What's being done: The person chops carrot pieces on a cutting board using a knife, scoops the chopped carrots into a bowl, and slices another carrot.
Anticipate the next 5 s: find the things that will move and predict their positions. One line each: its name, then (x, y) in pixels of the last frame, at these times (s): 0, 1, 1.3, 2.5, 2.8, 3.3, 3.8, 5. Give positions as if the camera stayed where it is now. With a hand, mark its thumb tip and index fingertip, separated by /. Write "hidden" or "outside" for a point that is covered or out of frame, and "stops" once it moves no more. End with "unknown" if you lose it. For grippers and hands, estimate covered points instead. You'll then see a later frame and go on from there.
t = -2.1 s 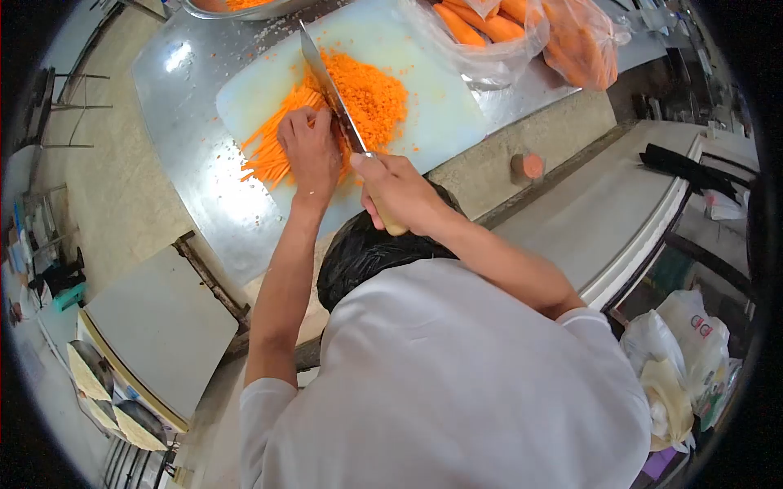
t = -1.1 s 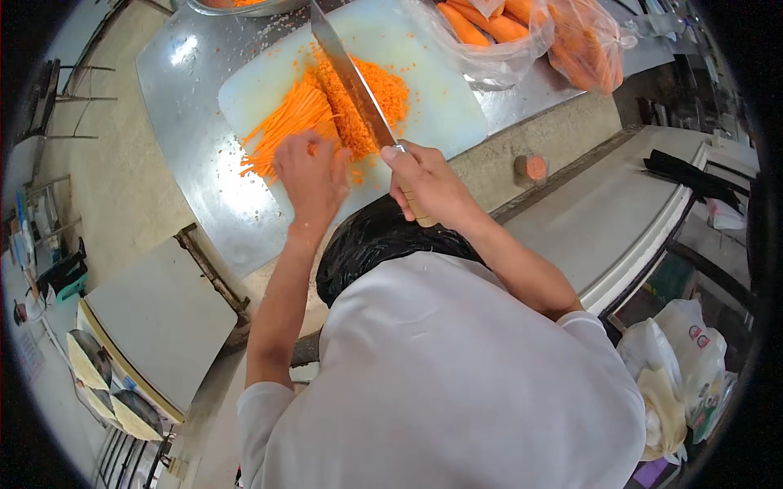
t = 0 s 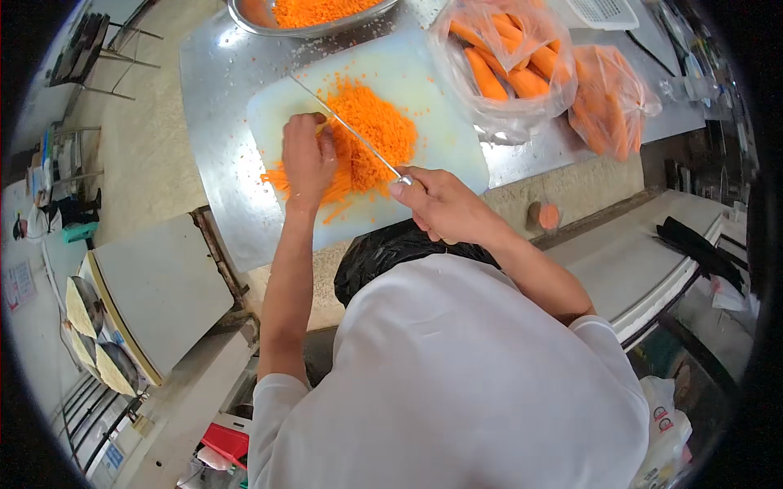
kitchen knife with wooden handle: (371, 149) (349, 132) (347, 131) (352, 144) (349, 150) (343, 139) (360, 148) (333, 138)
left hand: (327, 129)/(324, 120) (327, 131)/(329, 125) (326, 132)/(327, 127) (335, 143)/(332, 129) (333, 142)/(333, 131) (332, 143)/(334, 130) (317, 126)/(318, 121) (322, 139)/(321, 130)
right hand: (393, 185)/(396, 180) (362, 157)/(375, 174) (363, 160)/(382, 181) (362, 185)/(374, 208) (356, 191)/(369, 215) (349, 178)/(354, 202) (368, 175)/(389, 195) (345, 167)/(363, 187)

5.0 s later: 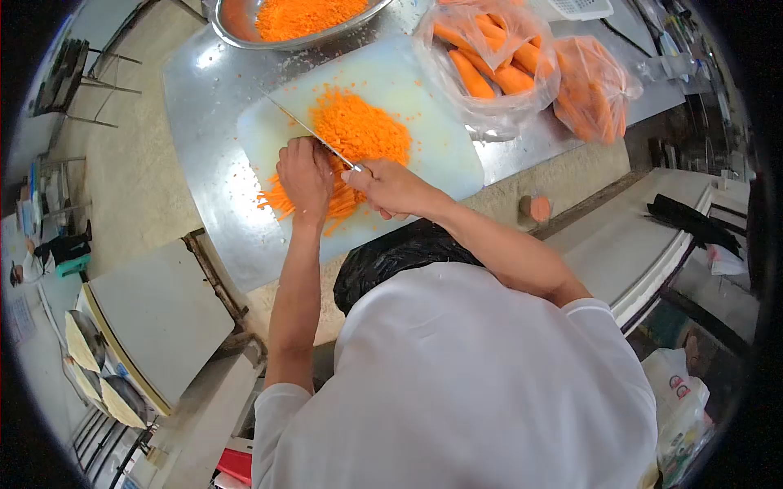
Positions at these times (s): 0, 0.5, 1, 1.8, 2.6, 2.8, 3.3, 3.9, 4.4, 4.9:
kitchen knife with wooden handle: (330, 148) (339, 168) (340, 150) (325, 148) (328, 157) (334, 161) (340, 158) (357, 167) (365, 170) (349, 162)
bunch of carrot strips: (313, 187) (309, 190) (317, 187) (313, 191) (313, 193) (313, 194) (314, 190) (301, 177) (302, 169) (301, 182)
left hand: (317, 150)/(315, 142) (316, 153)/(315, 143) (296, 139)/(296, 128) (312, 154)/(310, 150) (311, 155)/(309, 150) (310, 156)/(309, 150) (351, 212)/(318, 160) (342, 176)/(301, 147) (337, 187)/(326, 179) (324, 156)/(319, 145)
right hand: (346, 176)/(364, 195) (350, 198)/(364, 218) (350, 175)/(374, 198) (349, 177)/(368, 193) (352, 186)/(369, 201) (357, 193)/(374, 207) (365, 191)/(372, 198) (389, 212)/(393, 195) (399, 213)/(402, 195) (370, 195)/(382, 212)

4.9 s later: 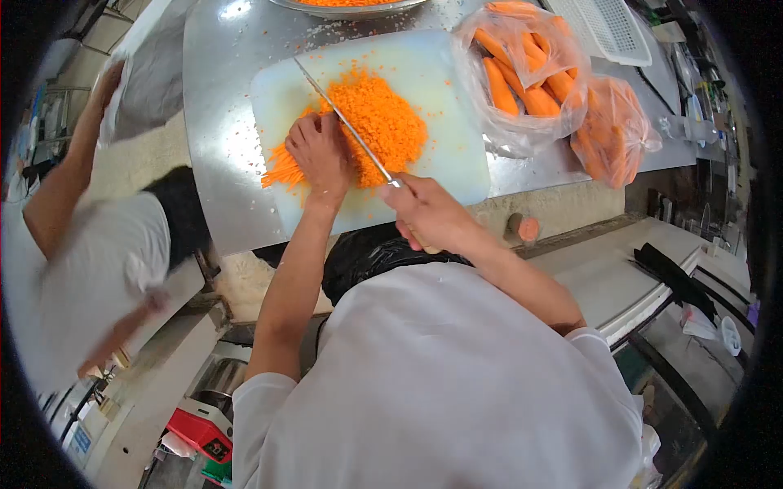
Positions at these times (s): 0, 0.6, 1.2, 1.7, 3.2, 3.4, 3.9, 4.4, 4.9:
kitchen knife with wooden handle: (363, 145) (356, 142) (352, 138) (351, 148) (363, 141) (370, 146) (345, 137) (339, 131) (341, 129)
left hand: (336, 133)/(333, 120) (335, 133)/(335, 118) (334, 133)/(333, 120) (330, 137)/(331, 124) (303, 122)/(296, 112) (319, 128)/(315, 114) stops
right hand: (378, 184)/(385, 203) (364, 182)/(371, 205) (357, 178)/(363, 199) (358, 185)/(367, 210) (374, 171)/(389, 201) (386, 179)/(405, 204) (362, 169)/(376, 190) (354, 164)/(371, 192) (354, 154)/(374, 186)

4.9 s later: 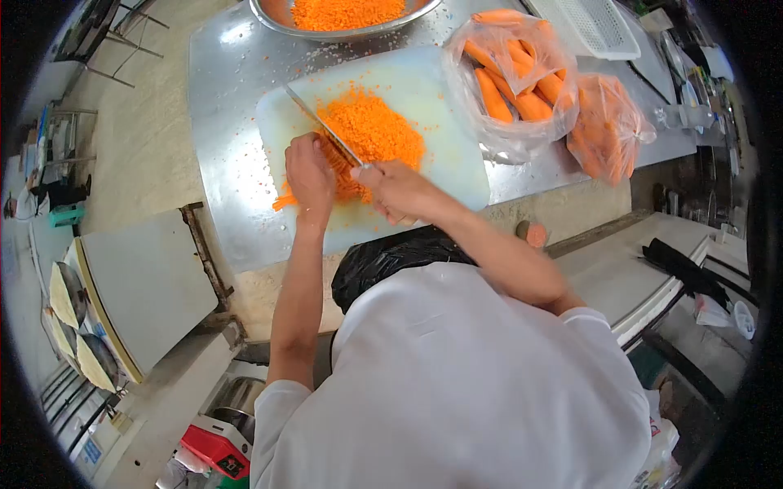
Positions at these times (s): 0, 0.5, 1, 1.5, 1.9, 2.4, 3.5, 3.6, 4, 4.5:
kitchen knife with wooden handle: (343, 147) (340, 148) (342, 154) (356, 161) (360, 173) (340, 157) (349, 164) (350, 167) (334, 155) (333, 167)
bunch of carrot strips: (322, 175) (322, 179) (319, 175) (318, 171) (310, 170) (310, 173) (309, 167) (310, 166) (308, 172) (305, 177)
left hand: (323, 148)/(319, 137) (318, 149)/(316, 144) (334, 172)/(314, 144) (350, 178)/(314, 143) (324, 156)/(312, 142) (324, 156)/(318, 141) (338, 196)/(338, 185) (334, 194)/(330, 184) (320, 158)/(314, 145) (318, 158)/(313, 142)
right hand: (355, 170)/(376, 199) (361, 173)/(385, 194) (361, 181)/(378, 197) (377, 195)/(385, 210) (382, 214)/(389, 227) (355, 188)/(371, 210) (364, 197)/(375, 215) (367, 203)/(383, 221) (348, 189)/(359, 204) (341, 201)/(352, 222)

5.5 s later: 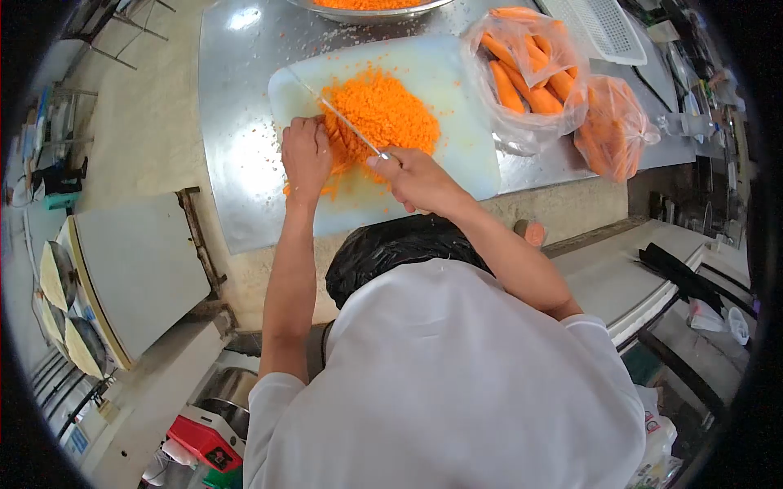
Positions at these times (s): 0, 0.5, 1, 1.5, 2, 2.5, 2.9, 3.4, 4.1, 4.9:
kitchen knife with wooden handle: (356, 132) (342, 127) (336, 126) (337, 127) (339, 136) (341, 149) (340, 147) (338, 146) (334, 145) (351, 139)
bunch of carrot strips: (321, 154) (322, 159) (321, 162) (320, 161) (315, 163) (312, 164) (311, 165) (308, 166) (316, 167) (318, 158)
left hand: (318, 126)/(320, 120) (327, 132)/(323, 121) (325, 131)/(322, 124) (323, 132)/(319, 130) (321, 144)/(317, 131) (324, 146)/(320, 128) (324, 148)/(321, 131) (320, 144)/(318, 127) (312, 144)/(311, 134) (339, 173)/(312, 138)
right hand: (370, 161)/(386, 182) (357, 158)/(372, 175) (353, 155)/(368, 174) (353, 157)/(373, 178) (355, 163)/(373, 182) (351, 182)/(364, 203) (352, 179)/(364, 201) (344, 181)/(352, 203) (351, 171)/(366, 187) (373, 169)/(386, 188)

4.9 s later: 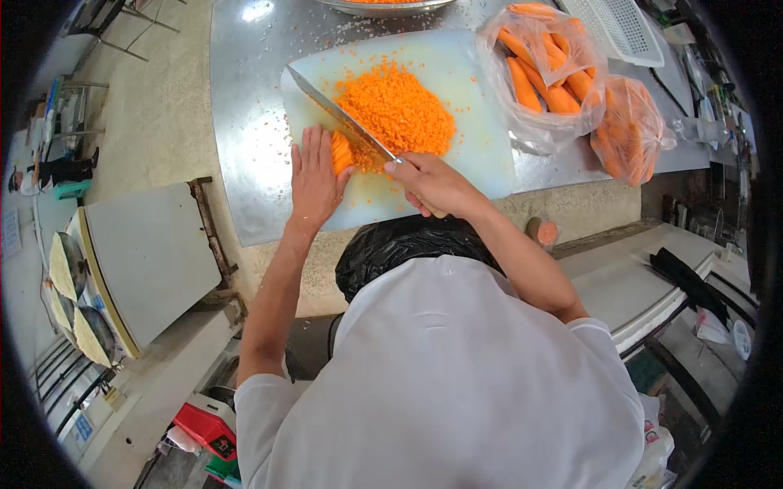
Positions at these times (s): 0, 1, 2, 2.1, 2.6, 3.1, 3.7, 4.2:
kitchen knife with wooden handle: (365, 134) (365, 132) (364, 142) (362, 144) (360, 145) (354, 145) (348, 151) (341, 153)
left hand: (352, 168)/(325, 132) (341, 139)/(336, 124) (341, 137)/(336, 121) (342, 137)/(336, 120) (337, 147)/(331, 131) (334, 148)/(328, 131) (332, 153)/(326, 137) (332, 164)/(324, 147)
right hand: (386, 166)/(399, 185) (385, 162)/(400, 183) (378, 171)/(398, 198) (375, 174)/(391, 200) (379, 174)/(397, 195) (373, 174)/(392, 194) (370, 181)/(378, 190) (365, 183)/(378, 193)

